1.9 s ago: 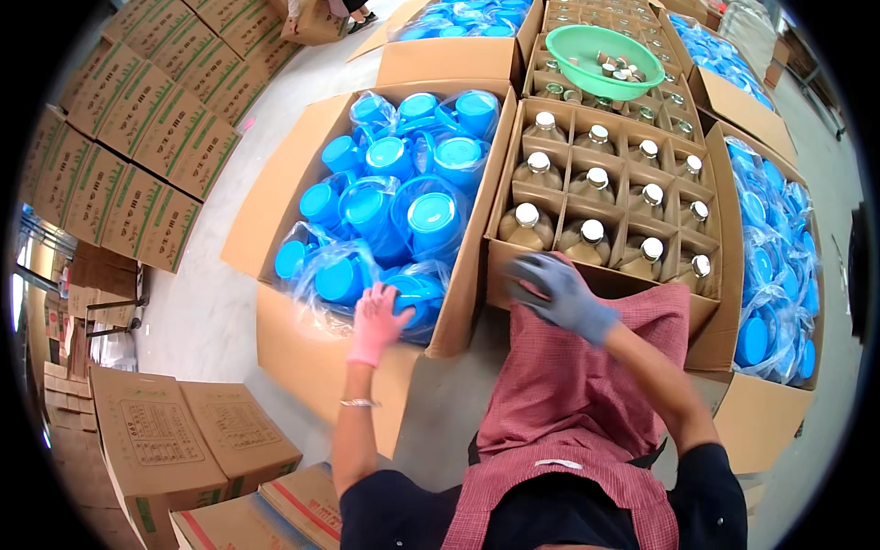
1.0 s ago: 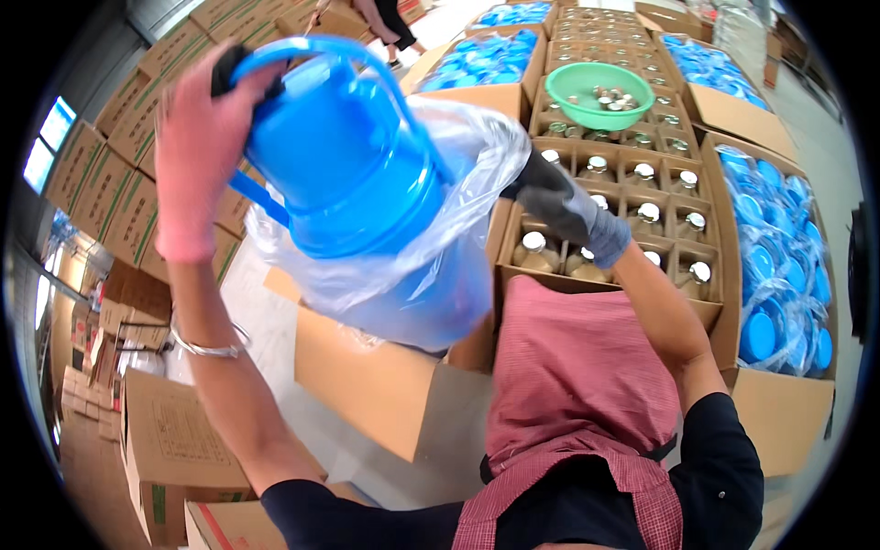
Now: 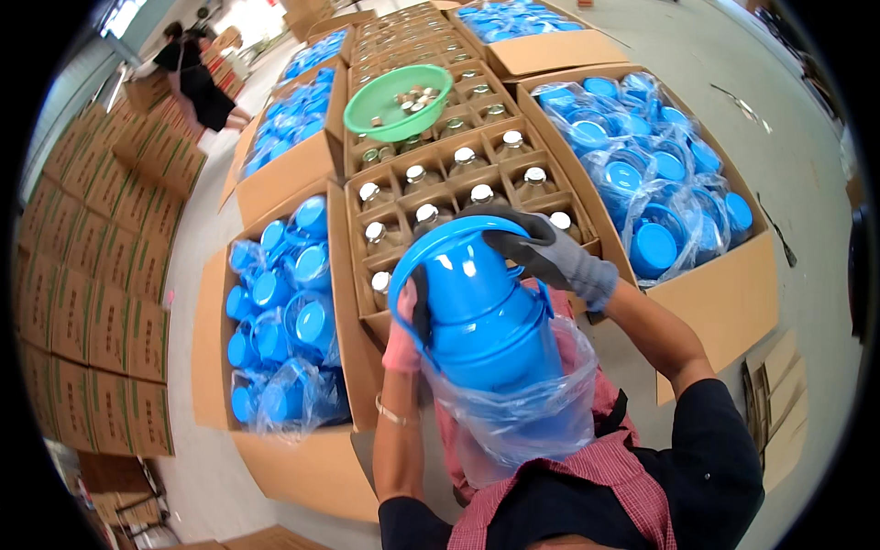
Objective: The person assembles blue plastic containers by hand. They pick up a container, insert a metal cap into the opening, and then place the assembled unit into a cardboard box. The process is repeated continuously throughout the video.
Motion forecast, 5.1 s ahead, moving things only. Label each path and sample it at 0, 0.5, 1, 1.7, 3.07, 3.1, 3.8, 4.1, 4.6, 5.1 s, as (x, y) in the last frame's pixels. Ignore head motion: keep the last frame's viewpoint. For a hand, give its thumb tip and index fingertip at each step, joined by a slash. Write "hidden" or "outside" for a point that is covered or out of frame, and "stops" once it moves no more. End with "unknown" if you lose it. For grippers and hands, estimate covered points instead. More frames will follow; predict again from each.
blue thermos body with handles: (506, 378) (509, 379) (496, 362) (504, 372) (497, 364) (494, 361) (480, 351) stops
blue cup lid: (463, 272) (463, 262) (517, 98) (537, 88) stops
blue thermos shoulder piece: (484, 327) (483, 324) (455, 285) (473, 282) (443, 269) (439, 269) (415, 258) (383, 267) (351, 231) (406, 158)
silver glass liner with stopper: (495, 249) (495, 249) (495, 249) hidden hidden hidden (496, 256) (478, 212) (424, 161) (406, 159)
clear plastic bag: (520, 412) (536, 410) (521, 385) (518, 406) (506, 409) (503, 406) (493, 394) stops
left hand: (401, 280)/(419, 261) (428, 284)/(395, 248) (433, 273)/(414, 241) (434, 261)/(436, 242) (444, 296)/(415, 243) (452, 306)/(405, 235) (413, 278)/(394, 273) (368, 289)/(361, 288) (323, 262)/(313, 255) (419, 179)/(354, 137)
right hand: (486, 243)/(468, 217) (473, 314)/(459, 251) (513, 98)/(535, 82) (456, 253)/(444, 229) (457, 287)/(437, 231) (458, 296)/(429, 216) (492, 261)/(480, 230) (473, 198)/(470, 157) (406, 155)/(400, 101) (468, 105)/(446, 102)

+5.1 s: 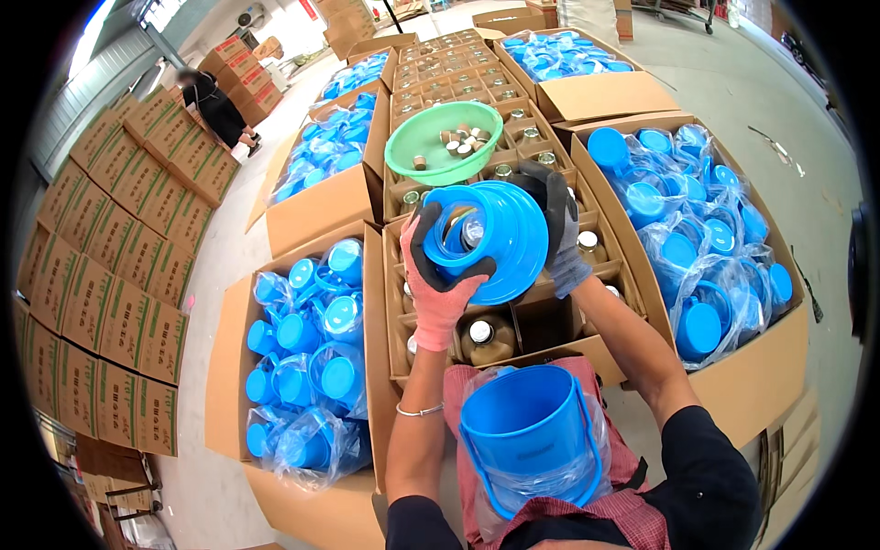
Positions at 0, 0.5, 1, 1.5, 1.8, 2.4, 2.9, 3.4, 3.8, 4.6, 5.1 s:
blue thermos body with handles: (531, 440) (531, 440) (531, 440) (531, 440) (531, 440) (531, 440) (531, 440) (531, 440) (531, 440) (535, 458) (544, 445)
blue thermos shoulder piece: (484, 242) (484, 242) (460, 246) (459, 249) (465, 253) (467, 250) (434, 163) (428, 202) (483, 322) (514, 380) (533, 366)
silver glass liner with stopper: (476, 231) (472, 234) (449, 240) (449, 241) (458, 245) (466, 236) (477, 286) (476, 315) (499, 381) hidden hidden
left hand: (496, 269)/(424, 207) (497, 272)/(443, 205) (479, 285)/(408, 209) (476, 281)/(397, 213) (486, 284)/(412, 212) (486, 288)/(422, 201) (389, 125)/(388, 96) (379, 161)/(407, 157) (444, 300)/(458, 286) (489, 374)/(486, 349) (506, 349)/(518, 341)
right hand: (552, 179)/(524, 168) (511, 297)/(519, 217) (507, 296)/(511, 213) (500, 287)/(499, 211) (503, 291)/(502, 218) (503, 305)/(498, 220) (501, 242)/(509, 149) (481, 242)/(490, 179) (536, 343)/(528, 307) (513, 344)/(497, 329) (546, 335)/(536, 307)

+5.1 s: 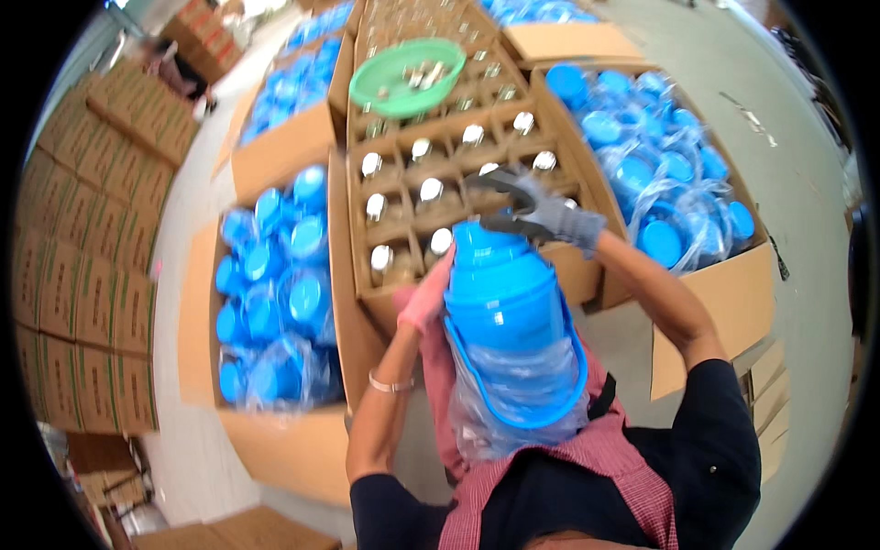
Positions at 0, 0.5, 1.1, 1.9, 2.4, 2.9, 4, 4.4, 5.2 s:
blue thermos body with handles: (513, 351) (542, 367) (567, 389) (554, 389) (565, 382) (568, 388) (521, 381) (522, 332) (512, 301)
blue thermos shoulder piece: (496, 268) (575, 286) (619, 318) (602, 321) (592, 295) (591, 300) (476, 300) (421, 376) (419, 384)
silver glass liner with stopper: hidden hidden hidden (605, 242) (604, 242) (604, 243) (447, 266) hidden hidden
clear plastic bag: (512, 392) (527, 405) (550, 431) (536, 434) (560, 430) (556, 444) (544, 415) (533, 323) (538, 277)
left hand: (469, 247)/(481, 247) (475, 318)/(500, 313) (513, 394)/(522, 375) (472, 378)/(505, 360) (543, 411)/(542, 378) (508, 455)/(513, 392) (557, 387)/(566, 379) (417, 312)/(414, 293) (399, 328)/(398, 317)
right hand: (506, 220)/(496, 198) (553, 244)/(549, 213) (605, 288)/(578, 235) (608, 307)/(564, 238) (568, 273)/(549, 229) (589, 291)/(548, 230) (520, 298)/(484, 226) (629, 326)/(612, 311) (603, 283)/(584, 257)

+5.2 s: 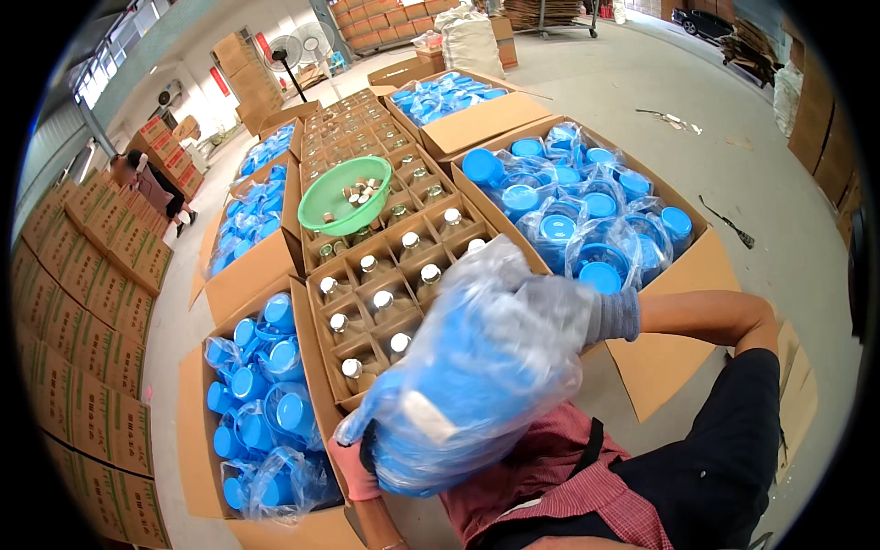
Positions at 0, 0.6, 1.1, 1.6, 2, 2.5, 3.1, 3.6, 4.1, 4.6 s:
blue thermos body with handles: (467, 378) (442, 380) (401, 388) (323, 334) (290, 350) (257, 428) (259, 475) (322, 482) stops
blue thermos shoulder piece: (399, 467) (403, 472) (405, 481) (395, 430) (384, 435) (235, 346) (231, 431) (316, 470) (321, 476) (321, 476)
silver glass liner with stopper: hidden hidden hidden hidden hidden (210, 327) (213, 415) (310, 469) (315, 477) (315, 477)
clear plastic bag: (481, 351) (446, 360) (396, 356) (307, 295) (273, 311) (301, 414) (280, 476) (332, 490) (312, 451) (312, 451)
blue thermos body with handles: (286, 485) (286, 485) (286, 485) (286, 485) (286, 485) (286, 485) (279, 487) (274, 489) (223, 479) (361, 426)
blue cup lid: (275, 491) (275, 491) (275, 491) (275, 491) (275, 491) (275, 491) (269, 487) (264, 483) (176, 450) (312, 303)
blue thermos shoulder piece: hidden hidden hidden hidden hidden hidden hidden hidden (212, 464) (344, 359)
clear plastic bag: (286, 491) (286, 491) (286, 491) (286, 491) (286, 491) (286, 491) (286, 491) (271, 498) (189, 491) (377, 350)
left hand: (369, 422)/(367, 413) (361, 426)/(355, 415) (348, 441)/(346, 430) (350, 417)/(324, 391) (321, 422)/(299, 401) (222, 433)/(228, 414) (271, 483)/(256, 485) (267, 482)/(250, 486) (132, 472)/(136, 450) (90, 299)/(194, 221)
right hand: (536, 338)/(509, 321) (493, 346)/(463, 322) (455, 275)/(438, 244) (424, 430)/(375, 454) (373, 420)/(303, 424) (240, 300)/(225, 293) (232, 395)/(224, 387) (309, 448)/(298, 440) (304, 426)/(272, 393) (425, 311)/(385, 274)

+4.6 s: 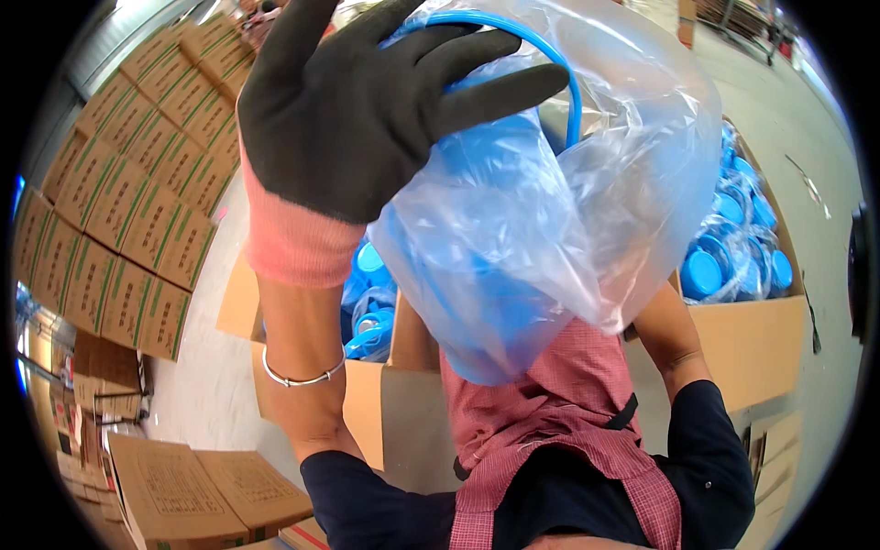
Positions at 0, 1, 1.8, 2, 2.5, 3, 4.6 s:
blue thermos body with handles: (495, 261) (537, 359) (546, 319) (542, 325) (543, 326) (543, 329) (536, 342)
blue cup lid: (474, 144) (522, 237) (463, 194) (340, 293) (361, 322) (365, 327) (364, 318)
blue thermos shoulder piece: (484, 206) (532, 291) (537, 245) (533, 247) (532, 248) (534, 250) (528, 262)
clear plastic bag: (550, 192) (547, 395) (547, 362) (542, 360) (545, 363) (545, 364) (547, 379)
left hand: outside/(444, 2) (390, 332)/(432, 344) (415, 229)/(396, 209) (339, 314)/(318, 302) (343, 328)/(342, 322) (352, 323)/(356, 310) (477, 237)/(481, 223)
right hand: (583, 193)/(554, 149) (609, 417)/(595, 393) (536, 199)/(523, 164) (537, 220)/(520, 201) (538, 220)/(525, 205) (543, 219)/(530, 208) (534, 236)/(525, 200)

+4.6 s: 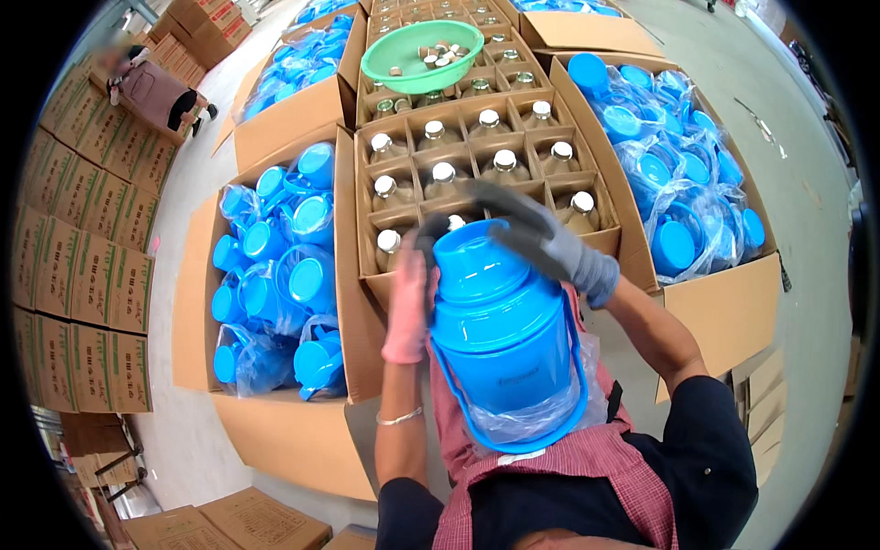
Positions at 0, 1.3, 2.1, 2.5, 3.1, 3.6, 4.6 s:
blue thermos body with handles: (512, 378) (494, 342) stops
blue thermos shoulder piece: (488, 282) (469, 277) (362, 271) (339, 278) (371, 126) (478, 113) (470, 122)
silver glass liner with stopper: (455, 225) (455, 225) (453, 240) (459, 163) (477, 136) (479, 151) (467, 144)
clear plastic bag: (529, 412) (519, 398) stops
left hand: (421, 264)/(422, 238) (410, 285)/(393, 246) (356, 291)/(337, 287) (315, 301)/(315, 299) (324, 155)/(317, 133) (492, 128)/(418, 61) (475, 140)/(409, 78)
right hand: (492, 247)/(475, 199) (499, 226)/(493, 206) (456, 250)/(441, 217) (457, 140)/(463, 87) (466, 107)/(488, 44) (554, 87)/(517, 80) (522, 105)/(503, 101)

